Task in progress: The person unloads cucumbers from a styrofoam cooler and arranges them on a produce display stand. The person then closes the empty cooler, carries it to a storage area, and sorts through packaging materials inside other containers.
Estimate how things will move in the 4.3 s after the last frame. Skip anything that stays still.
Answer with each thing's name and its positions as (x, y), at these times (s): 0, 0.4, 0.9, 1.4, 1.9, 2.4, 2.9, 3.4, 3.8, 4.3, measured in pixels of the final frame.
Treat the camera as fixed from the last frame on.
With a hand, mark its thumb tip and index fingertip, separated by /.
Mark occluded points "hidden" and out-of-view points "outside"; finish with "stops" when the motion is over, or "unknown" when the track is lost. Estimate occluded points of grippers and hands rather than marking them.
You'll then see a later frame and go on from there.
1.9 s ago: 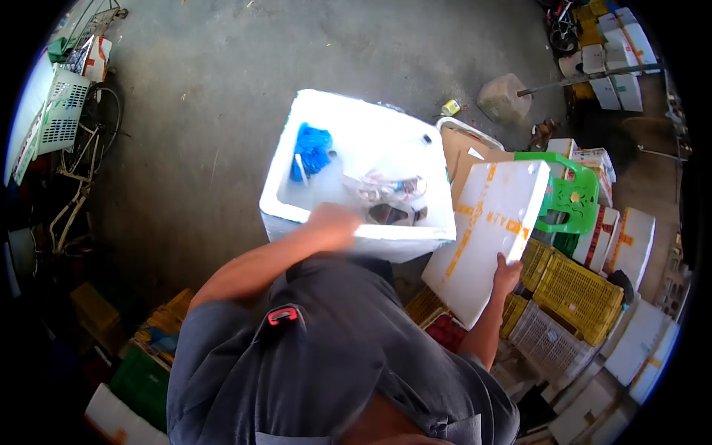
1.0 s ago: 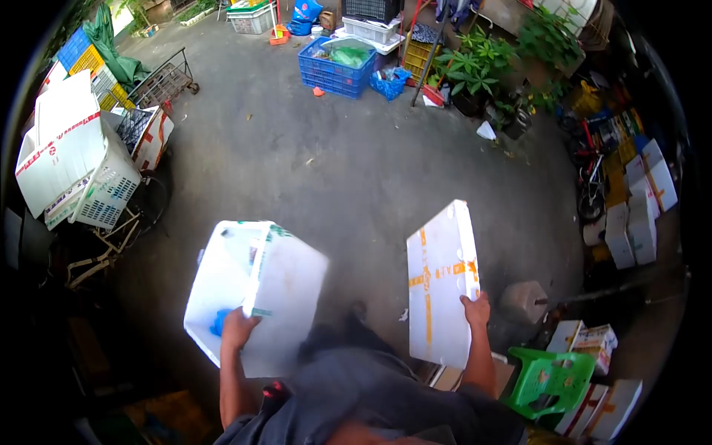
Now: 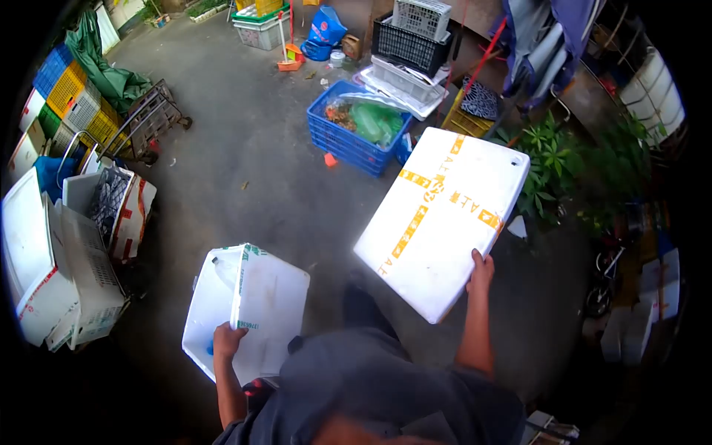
white styrofoam cooler box: (245, 311) (251, 205) (254, 130) (243, 93) (232, 83) (226, 71) (239, 56) (256, 33) (248, 33) (239, 41)
white foam lid with orange tape: (442, 220) (420, 124) (375, 68) outside outside (327, 14) (340, 30) stops
crumpled newspaper wad: hidden (249, 167) (263, 109) (245, 81) (235, 71) (248, 56) (260, 44) (271, 33) (264, 31) (264, 59)
blue plastic bag: (210, 347) (219, 226) (223, 139) (218, 100) (209, 90) (202, 75) (221, 52) (237, 32) (226, 35) (215, 47)
clear plastic bottle: hidden hidden hidden hidden hidden hidden hidden (252, 35) (240, 43) (232, 57)
clear plastic bottle: hidden (234, 163) (253, 109) hidden hidden hidden hidden hidden (256, 45) hidden
left hand: (244, 330)/(237, 330) (253, 234)/(247, 235) (253, 144)/(245, 150) (247, 97)/(239, 106) (233, 85)/(226, 94) (223, 73)/(217, 79) (229, 52)/(227, 56) (253, 32)/(250, 36) (245, 37)/(247, 38) (247, 40)/(246, 40)
right hand: (475, 247)/(477, 246) (451, 147)/(454, 148) (393, 76)/(400, 78) outside (337, 1)/outside (342, 24)/(352, 22) (354, 40)/(368, 40) (327, 37)/(336, 39) (266, 29)/(266, 31) (268, 63)/(259, 62)

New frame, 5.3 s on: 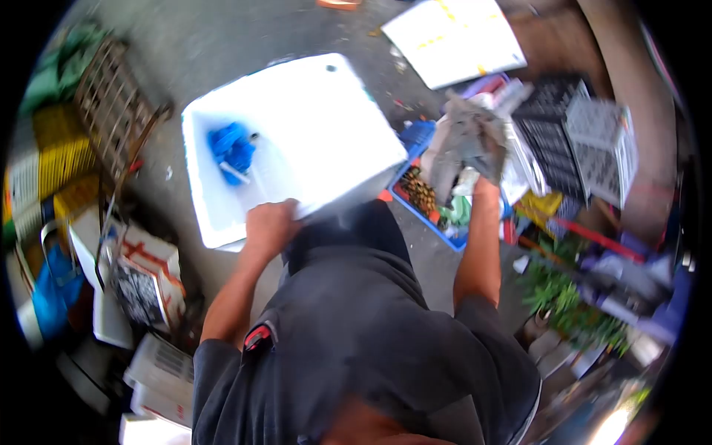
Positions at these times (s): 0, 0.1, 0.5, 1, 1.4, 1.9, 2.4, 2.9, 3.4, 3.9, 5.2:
white styrofoam cooler box: (291, 150) (296, 151) (385, 190) (440, 246) (460, 270) (435, 268) (457, 255) (326, 273) (219, 333) (276, 361) (235, 351)
crumpled newspaper wad: (464, 145) (438, 186) (398, 239) (386, 303) (398, 311) (405, 329) (427, 316) (461, 252) (329, 196) (154, 309) (154, 295)
blue plastic bag: (230, 151) (239, 151) (351, 162) (436, 213) (469, 227) (453, 223) (474, 208) (268, 245) (205, 349) (289, 383) hidden
clear plastic bottle: (265, 172) (274, 167) (372, 188) (436, 240) (456, 230) (476, 220) hidden hidden hidden hidden hidden
left hand: (298, 221)/(290, 212) (293, 214)/(288, 200) (360, 229)/(353, 214) (420, 272)/(418, 257) (462, 278)/(458, 256) (445, 260)/(437, 241) (433, 290)/(435, 273) (334, 307)/(321, 284) (247, 351)/(239, 345) (298, 373)/(297, 373) (247, 369)/(252, 368)
right hand: (478, 134)/(474, 119) (449, 190)/(452, 182) (414, 241)/(412, 238) (396, 297)/(392, 291) (407, 309)/(403, 304) (421, 322)/(417, 319) (435, 305)/(429, 302) (461, 255)/(452, 253) (320, 204)/(318, 191) (162, 319)/(153, 316) (123, 264)/(118, 259)

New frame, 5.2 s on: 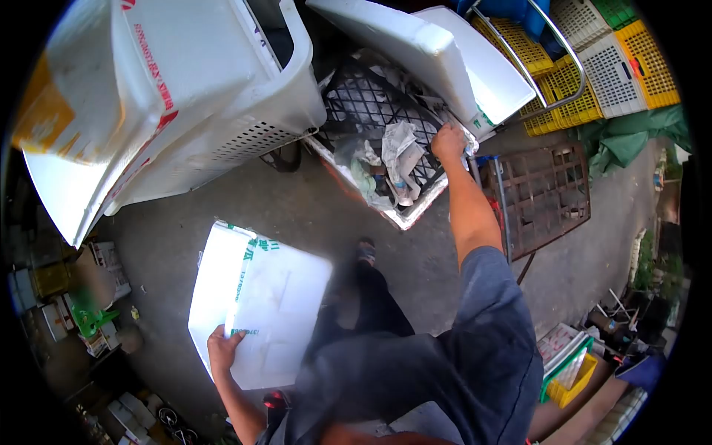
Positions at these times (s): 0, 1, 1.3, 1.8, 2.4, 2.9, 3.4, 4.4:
white styrofoam cooler box: (258, 303) (264, 288) (265, 284) (268, 268) (318, 273) (401, 310) (476, 318) (569, 275)
black plastic lattice panel: (378, 117) (400, 121) (429, 138) (531, 282) (540, 326) (547, 341) (565, 331) (615, 285)
left hand: (242, 335)/(235, 331) (256, 310)/(245, 297) (256, 308)/(247, 294) (241, 276)/(235, 270) (290, 290)/(279, 283) (382, 329)/(370, 325) (480, 321)/(471, 317) (573, 272)/(569, 269)
right hand: (440, 136)/(448, 128) (475, 146)/(492, 142) (509, 200)/(526, 196) (507, 330)/(511, 329) (511, 360)/(510, 358) (526, 370)/(523, 371) (550, 353)/(548, 354) (605, 301)/(602, 301)

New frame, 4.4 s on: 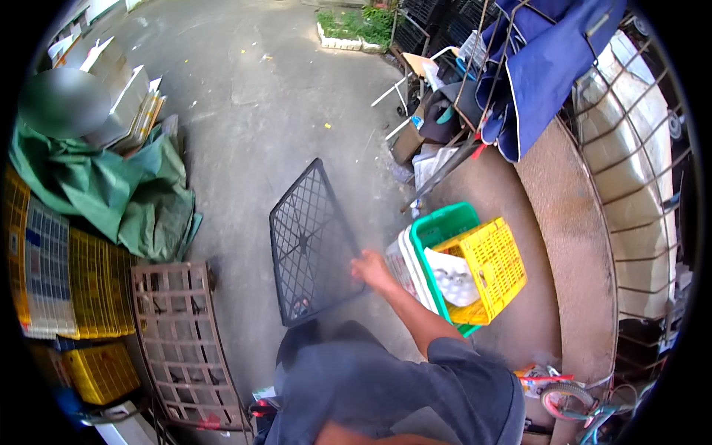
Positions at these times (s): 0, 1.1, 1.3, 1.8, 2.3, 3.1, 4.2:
white styrofoam cooler box: (265, 395) (266, 123) (267, 97) (283, 87) (307, 57) (262, 136) (176, 145)
blue plastic bag: hidden hidden hidden hidden (318, 55) (262, 138) (233, 92)
black plastic lattice panel: (311, 240) (412, 3) (452, 2) (476, 8) (476, 8) hidden hidden
left hand: (264, 378)/(259, 384) (254, 173)/(244, 180) (248, 152)/(237, 157) (262, 129)/(246, 134) (332, 90)/(324, 91) (316, 123)/(315, 124) (224, 162)/(212, 173)
right hand: (353, 262)/(357, 254) (434, 31)/(432, 31) (480, 31)/(476, 30) (398, 60)/(399, 61) (337, 44)/(333, 44) (269, 132)/(268, 133) (239, 89)/(237, 90)

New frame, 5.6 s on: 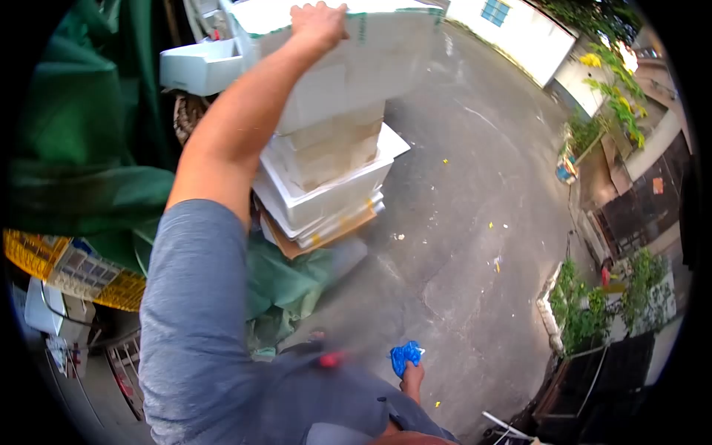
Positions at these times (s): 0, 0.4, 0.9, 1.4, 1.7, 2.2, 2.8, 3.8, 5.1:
white styrofoam cooler box: (339, 56) (352, 59) (221, 416) (221, 416) (221, 416) hidden hidden hidden hidden
blue plastic bag: (406, 357) (404, 353) (422, 316) (404, 297) (292, 365) outside outside hidden hidden
left hand: (346, 33)/(344, 8) (318, 25)/outside (333, 287)/(319, 273) (338, 433)/(340, 432) outside outside outside unknown
right hand: (407, 361)/(407, 358) (405, 359)/(406, 355) (427, 324)/(426, 321) (409, 298)/(404, 291) (299, 366)/(291, 361) outside outside unknown

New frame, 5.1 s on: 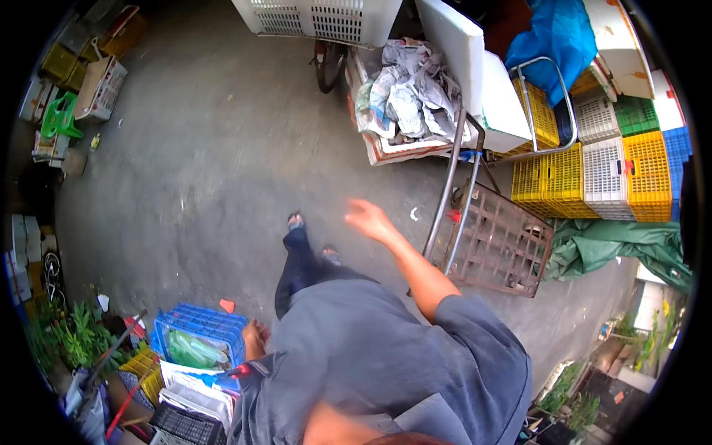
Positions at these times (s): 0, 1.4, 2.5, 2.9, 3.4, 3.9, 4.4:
crumpled newspaper wad: (387, 100) (387, 92) (391, 107) (385, 87) (378, 101) (375, 106) (397, 68)
heap of crumpled newspapers: (421, 89) (405, 82) (358, 78) (390, 79) (391, 71) (381, 86) (390, 66)
left hand: (251, 316)/(257, 319) (388, 90)/(372, 88) (346, 84)/(350, 90) (385, 74)/(369, 82) (369, 99)/(373, 92) (362, 103)/(353, 88) (398, 46)/(378, 40)
right hand: (347, 219)/(353, 204) (400, 75)/(416, 84) (370, 57)/(373, 67) (387, 65)/(390, 80) (413, 46)/(421, 49) (394, 50)/(400, 52) (404, 47)/(403, 51)

